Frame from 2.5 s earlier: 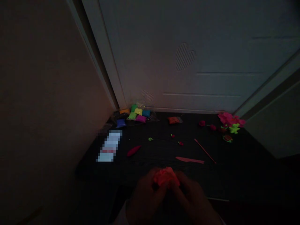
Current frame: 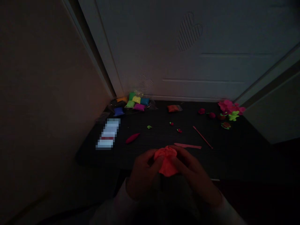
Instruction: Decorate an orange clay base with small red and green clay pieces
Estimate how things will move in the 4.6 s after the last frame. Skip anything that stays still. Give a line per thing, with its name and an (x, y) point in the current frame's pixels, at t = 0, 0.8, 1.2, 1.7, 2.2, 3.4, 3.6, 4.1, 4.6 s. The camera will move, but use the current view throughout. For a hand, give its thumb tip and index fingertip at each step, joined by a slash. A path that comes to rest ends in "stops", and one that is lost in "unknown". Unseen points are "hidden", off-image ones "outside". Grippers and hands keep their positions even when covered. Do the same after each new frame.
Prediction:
orange clay base: (167, 161) (165, 158) (162, 158) (159, 159) (161, 161) (162, 161) (162, 162) (159, 161) (160, 160)
left hand: (164, 156)/(166, 154) (165, 151)/(168, 150) (162, 149)/(164, 147) (166, 150)/(165, 151) (166, 152)/(166, 151) (165, 151)/(166, 151) (166, 153)/(167, 154) (163, 153)/(162, 154) (161, 151)/(162, 151)
right hand: (170, 157)/(165, 150) (171, 154)/(171, 144) (171, 155)/(172, 146) (170, 159)/(168, 159) (173, 161)/(169, 153) (171, 157)/(170, 158) (172, 159)/(170, 158) (168, 161)/(163, 153) (167, 162)/(165, 159)

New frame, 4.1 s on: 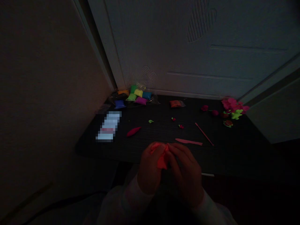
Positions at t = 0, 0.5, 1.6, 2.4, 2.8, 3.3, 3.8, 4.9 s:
orange clay base: (161, 155) (162, 154) (163, 153) (166, 151) (170, 155) (176, 155) (178, 150) (175, 165)
left hand: (165, 148)/(165, 148) (163, 146)/(164, 145) (163, 145)/(164, 150) (163, 146)/(165, 149) (164, 152)/(165, 159) (168, 152)/(171, 158) (169, 157)/(171, 167) (170, 168)/(174, 164)
right hand: (170, 155)/(165, 147) (168, 156)/(167, 154) (165, 154)/(164, 157) (166, 156)/(163, 154) (170, 156)/(163, 157) (170, 161)/(161, 156) (170, 161)/(168, 167) (178, 170)/(174, 163)

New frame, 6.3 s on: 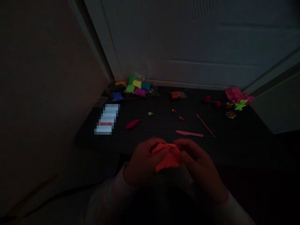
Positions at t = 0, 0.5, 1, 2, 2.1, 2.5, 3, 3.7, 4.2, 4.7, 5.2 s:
orange clay base: (167, 156) (166, 154) (165, 144) (162, 129) (161, 129) (161, 130) (159, 131) (159, 132) (159, 132) (158, 132) (162, 131)
small red and green clay strawberry: (174, 111) (174, 111) (174, 111) (174, 110) (174, 110) (159, 119) (153, 125) (156, 127) stops
left hand: (167, 150)/(169, 148) (168, 148)/(168, 145) (163, 141)/(162, 137) (155, 128)/(156, 122) (154, 129)/(155, 123) (155, 135)/(154, 127) (156, 136)/(153, 129) (156, 136)/(153, 128) (156, 136)/(153, 128) (156, 135)/(153, 126) (157, 140)/(154, 123)
right hand: (175, 152)/(173, 146) (173, 146)/(174, 145) (185, 137)/(182, 133) (175, 112)/(175, 111) (175, 112)/(175, 112) (165, 124)/(162, 123) (158, 130)/(155, 128) (161, 131)/(157, 129) (161, 131)/(157, 130) (161, 132)/(157, 129) (190, 116)/(188, 114)

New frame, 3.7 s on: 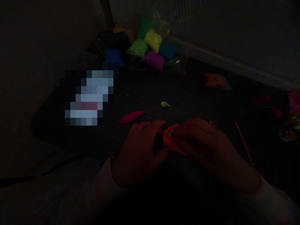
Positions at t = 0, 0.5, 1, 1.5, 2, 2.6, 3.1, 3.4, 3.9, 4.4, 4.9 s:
orange clay base: (172, 140) (172, 139) (171, 139) (177, 138) (178, 138) (177, 139) (176, 140) (176, 140) (177, 139) (177, 139) (181, 140)
small red and green clay strawberry: (213, 124) (213, 124) (213, 124) (213, 124) (214, 125) (183, 132) (178, 132) (178, 133) (179, 132) (180, 134) (193, 153)
left hand: (166, 144)/(164, 131) (166, 144)/(164, 130) (166, 144)/(165, 127) (165, 149)/(168, 123) (164, 147)/(168, 122) (167, 148)/(169, 122) (169, 149)/(170, 122) (169, 149)/(170, 122) (169, 150)/(169, 122) (170, 149)/(170, 122) (170, 145)/(172, 133)
right hand: (178, 141)/(171, 136) (178, 141)/(171, 137) (176, 143)/(170, 136) (232, 127)/(228, 121) (213, 126)/(210, 123) (187, 133)/(184, 130) (182, 133)/(180, 129) (181, 135)/(181, 131) (187, 133)/(182, 130) (184, 136)/(181, 132) (198, 155)/(197, 151)

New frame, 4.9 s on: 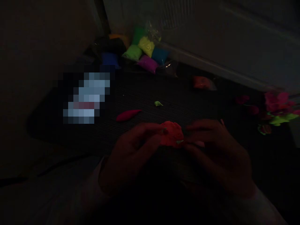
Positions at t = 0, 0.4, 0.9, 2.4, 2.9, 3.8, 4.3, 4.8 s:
small red and green clay strawberry: (180, 142) (186, 169) (185, 157) (180, 130) stops
left hand: (162, 138)/(164, 128) (185, 160)/(190, 167) (185, 155)/(182, 148) (171, 147)/(172, 124) (172, 147)/(173, 123) (170, 145)/(172, 122) stops
right hand: (186, 146)/(184, 142) (195, 168)/(192, 170) (193, 164)/(186, 153) (183, 136)/(182, 133) (181, 135)/(180, 131) (182, 134)/(182, 132) stops

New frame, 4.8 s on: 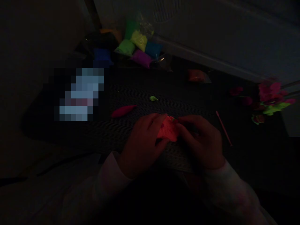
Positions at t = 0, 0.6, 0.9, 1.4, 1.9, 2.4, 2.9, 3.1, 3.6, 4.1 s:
orange clay base: (167, 129) (167, 129) (167, 129) (168, 129) (165, 128) (209, 105) (193, 99) (188, 102) stops
small red and green clay strawberry: (163, 126) (163, 126) (163, 126) (163, 126) (159, 124) (205, 100) (190, 95) (183, 97) stops
small red and green clay strawberry: (174, 121) (173, 121) (173, 121) (174, 122) (173, 123) (220, 98) (204, 94) (198, 95) (195, 98) (195, 98)
left hand: (166, 138)/(167, 116) (166, 138)/(168, 115) (166, 138)/(167, 115) (166, 139)/(166, 115) (156, 131)/(153, 111) (155, 128)/(149, 111) (156, 127)/(149, 112) (155, 128)/(151, 113) (150, 125)/(149, 113) (134, 113)/(134, 108)
right hand: (179, 126)/(177, 123) (177, 125)/(175, 123) (177, 125)/(175, 123) (180, 129)/(183, 118) (169, 137)/(176, 117) (220, 107)/(218, 103) (201, 102)/(202, 101) (194, 105)/(197, 103) (204, 104)/(203, 105) (219, 107)/(213, 106)

